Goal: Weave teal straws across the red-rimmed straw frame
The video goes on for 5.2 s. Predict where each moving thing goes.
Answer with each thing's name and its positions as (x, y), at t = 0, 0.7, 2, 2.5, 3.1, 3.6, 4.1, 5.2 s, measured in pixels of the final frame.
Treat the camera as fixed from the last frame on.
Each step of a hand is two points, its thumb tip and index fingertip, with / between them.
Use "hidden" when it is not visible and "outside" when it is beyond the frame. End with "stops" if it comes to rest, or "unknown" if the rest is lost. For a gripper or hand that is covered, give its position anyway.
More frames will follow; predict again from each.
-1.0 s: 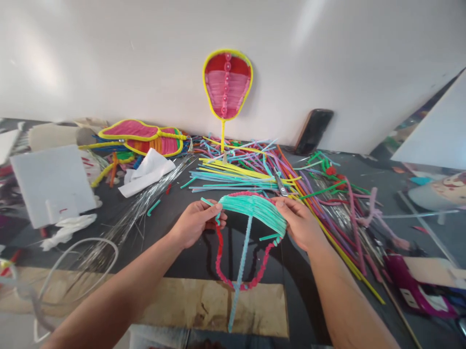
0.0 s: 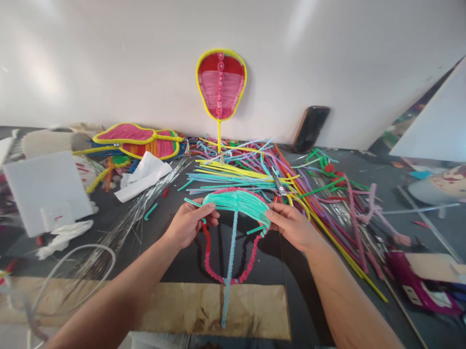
red-rimmed frame with teal weave: (234, 233) (235, 239) (242, 252) (243, 269) (235, 276) stops
left hand: (216, 204)/(214, 211) (217, 204)/(212, 211) (223, 212)/(225, 219) (215, 214)/(226, 226) (228, 240)/(217, 244) (226, 239)/(221, 240) (225, 247)/(224, 240) (225, 247)/(227, 232)
right hand: (266, 213)/(261, 216) (265, 210)/(262, 215) (256, 216)/(257, 225) (253, 225)/(254, 234) (242, 234)/(253, 245) (249, 239)/(259, 247) (247, 240)/(256, 246) (248, 249)/(244, 250)

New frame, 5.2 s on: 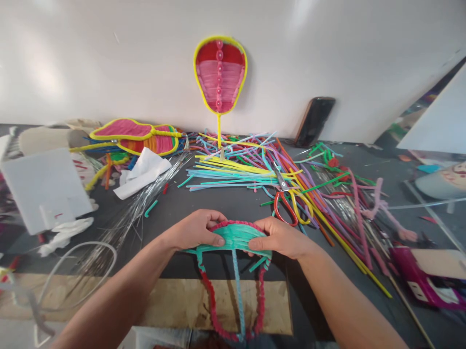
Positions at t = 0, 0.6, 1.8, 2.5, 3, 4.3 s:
red-rimmed frame with teal weave: (236, 270) (236, 270) (238, 285) (239, 298) (233, 296) (245, 263)
left hand: (226, 244)/(228, 229) (225, 244)/(227, 232) (192, 199)/(205, 191) (226, 282)/(224, 248) (192, 255)/(199, 250) (196, 241)/(190, 216)
right hand: (250, 246)/(246, 247) (251, 244)/(246, 245) (272, 204)/(263, 199) (226, 266)/(218, 245) (224, 255)/(213, 247) (262, 216)/(258, 207)

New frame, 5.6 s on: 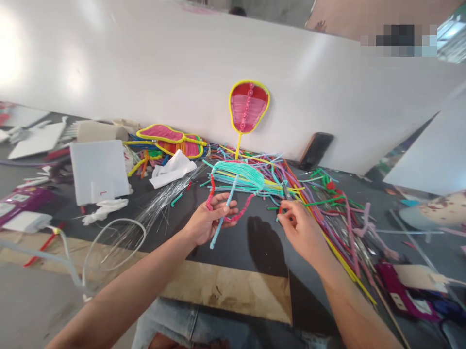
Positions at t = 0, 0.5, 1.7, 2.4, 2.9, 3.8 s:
red-rimmed frame with teal weave: (232, 189) (257, 199) (251, 220) (262, 237) (266, 246) (265, 247)
left hand: (230, 208)/(229, 196) (249, 232)/(251, 218) (225, 200)/(224, 206) (240, 216)/(236, 222) (245, 222)/(241, 218) (243, 223)/(244, 229)
right hand: (280, 215)/(278, 205) (258, 223)/(251, 213) (277, 213)/(270, 207) (276, 213)/(268, 207) (264, 225)/(258, 220) (264, 227)/(259, 222)

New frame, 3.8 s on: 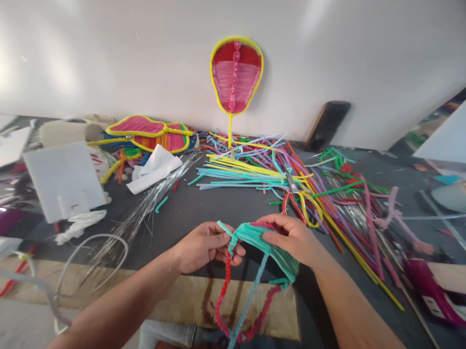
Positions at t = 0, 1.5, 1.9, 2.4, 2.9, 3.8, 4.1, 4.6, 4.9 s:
red-rimmed frame with teal weave: (259, 271) (239, 250) (234, 234) (197, 239) (180, 237) (184, 240) stops
left hand: (233, 235)/(236, 240) (223, 223)/(223, 221) (215, 210)/(214, 211) (216, 212)/(219, 212) (214, 212)/(217, 214) (218, 214)/(221, 217) stops
right hand: (261, 235)/(255, 225) (324, 226)/(315, 218) (291, 243)/(275, 232) (212, 322)/(191, 271) (239, 252)/(231, 247) (259, 228)/(254, 223) (261, 226)/(256, 221) (259, 226)/(256, 223) (266, 224)/(266, 234)

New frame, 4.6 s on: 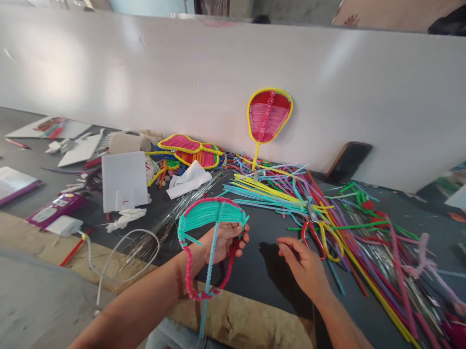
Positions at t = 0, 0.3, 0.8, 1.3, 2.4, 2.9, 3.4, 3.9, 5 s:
red-rimmed frame with teal weave: (213, 244) (213, 244) (214, 245) (214, 246) (215, 245) (215, 244) (212, 249) (209, 266) (265, 257)
scissors with red and yellow handles: (312, 213) (312, 213) (312, 213) (312, 213) (312, 213) (312, 217) (333, 227) (325, 230) (286, 244)
left hand: (245, 227)/(247, 230) (245, 226)/(247, 230) (247, 228)/(248, 232) (246, 227)/(248, 232) (249, 230)/(250, 234) (249, 232)/(252, 234) (245, 229)/(247, 232) (256, 256)/(259, 265) (251, 224)/(250, 225)
right hand: (282, 246)/(277, 243) (289, 245)/(287, 255) (290, 244)/(312, 267) (288, 245)/(308, 267) (313, 237)/(333, 258) (317, 233)/(320, 223) (338, 232)/(337, 229) (332, 244)/(325, 240) (291, 260)/(286, 236)

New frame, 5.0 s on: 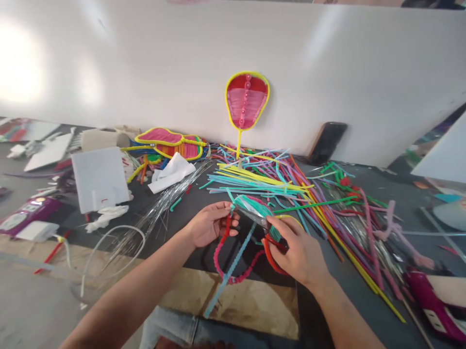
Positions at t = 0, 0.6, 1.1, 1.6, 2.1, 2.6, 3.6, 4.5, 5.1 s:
red-rimmed frame with teal weave: (246, 238) (247, 243) (212, 214) (205, 212) (202, 213) (205, 210) (211, 225) (256, 239) (261, 248)
scissors with red and yellow handles: (265, 224) (255, 222) (265, 214) (245, 171) (244, 179) (243, 212) (240, 210) (316, 213) (318, 213)
left hand: (232, 210)/(231, 210) (234, 214)/(231, 214) (212, 202)/(213, 199) (211, 200)/(211, 199) (208, 199)/(208, 200) (207, 198)/(206, 199) (217, 206)/(214, 210) (237, 224)/(235, 221) (240, 216)/(241, 218)
right hand: (272, 239)/(267, 218) (263, 238)/(258, 215) (259, 234)/(265, 207) (220, 190)/(238, 174) (227, 195)/(238, 182) (237, 220)/(242, 205) (244, 217)/(241, 202) (324, 225)/(325, 214) (276, 218)/(272, 210)

